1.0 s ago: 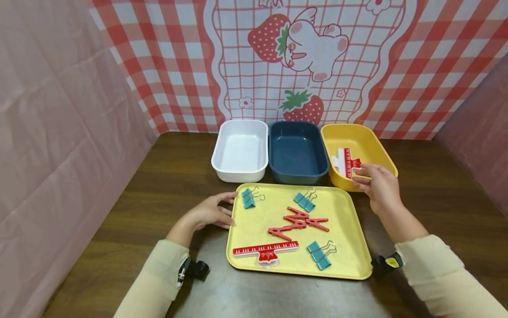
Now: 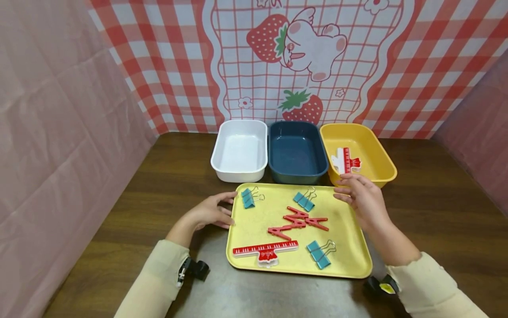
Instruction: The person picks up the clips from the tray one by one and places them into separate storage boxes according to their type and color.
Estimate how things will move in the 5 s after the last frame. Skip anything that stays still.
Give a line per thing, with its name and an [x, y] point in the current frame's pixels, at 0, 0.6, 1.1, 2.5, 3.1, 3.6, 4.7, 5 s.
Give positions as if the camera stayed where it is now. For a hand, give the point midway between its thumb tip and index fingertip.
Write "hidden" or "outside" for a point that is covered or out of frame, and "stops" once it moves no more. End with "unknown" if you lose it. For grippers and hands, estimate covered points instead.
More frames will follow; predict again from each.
long red and white plastic clip: [266, 250] [266, 250] [266, 250] [266, 250] [266, 250] [265, 247] [269, 231] [271, 225]
right hand: [345, 176] [330, 185] [315, 192] [278, 232] [272, 249] [272, 252] [277, 237] [279, 231]

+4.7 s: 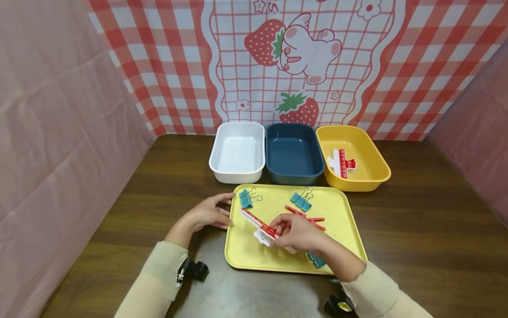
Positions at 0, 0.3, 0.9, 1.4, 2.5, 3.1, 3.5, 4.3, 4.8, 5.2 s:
long red and white plastic clip: [267, 231] [268, 225] [280, 216] [292, 208] [316, 201] [328, 193] [333, 187] [344, 174] [347, 168] [348, 164]
right hand: [275, 237] [277, 231] [286, 219] [297, 212] [320, 203] [330, 196] [337, 191] [347, 179] [351, 173] [352, 169]

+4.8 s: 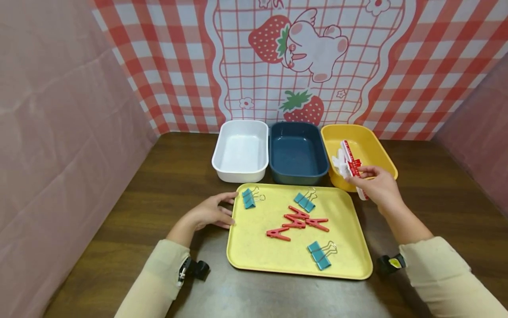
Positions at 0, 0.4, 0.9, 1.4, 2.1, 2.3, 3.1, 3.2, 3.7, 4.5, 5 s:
long red and white plastic clip: [352, 169] [354, 164] [358, 155] [361, 150] [353, 163] stops
right hand: [356, 174] [357, 169] [361, 162] [364, 154] [364, 152] [363, 153] [366, 158] [365, 158] [362, 163] [359, 174] [355, 185]

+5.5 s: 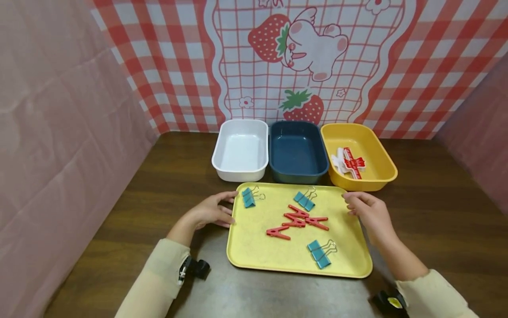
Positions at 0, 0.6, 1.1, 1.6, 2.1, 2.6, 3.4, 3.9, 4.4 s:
teal binder clip: [320, 254] [320, 254] [320, 254] [320, 254] [323, 252] [321, 242] [315, 225] [309, 218] [302, 211]
right hand: [347, 194] [342, 204] [335, 221] [331, 236] [335, 239] [335, 227] [332, 216] [325, 208] [320, 203]

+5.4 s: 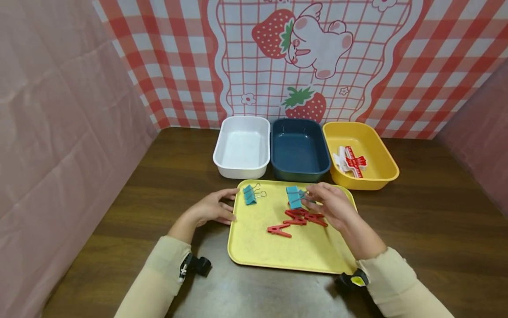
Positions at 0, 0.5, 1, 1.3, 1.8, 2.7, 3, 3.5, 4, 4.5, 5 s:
teal binder clip: [294, 197] [286, 189] [280, 183] [278, 180] [275, 176] [264, 170] [259, 167] [254, 160] [251, 154] [235, 154] [235, 154]
right hand: [313, 189] [305, 182] [299, 177] [296, 174] [293, 170] [281, 163] [278, 161] [271, 153] [265, 146] [266, 144] [270, 146]

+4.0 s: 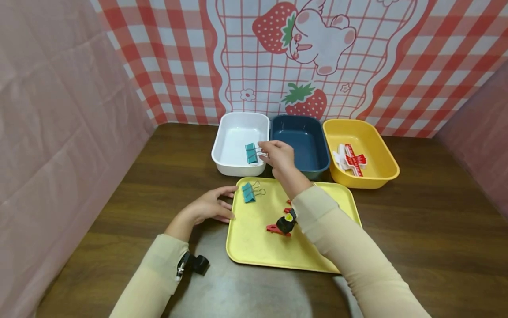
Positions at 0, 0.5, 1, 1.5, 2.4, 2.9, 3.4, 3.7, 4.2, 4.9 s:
teal binder clip: [252, 153] [236, 152] stops
right hand: [265, 144] [266, 142] [270, 144] [274, 148] [276, 157] [274, 166] [267, 176] [262, 184] [263, 183] [262, 175]

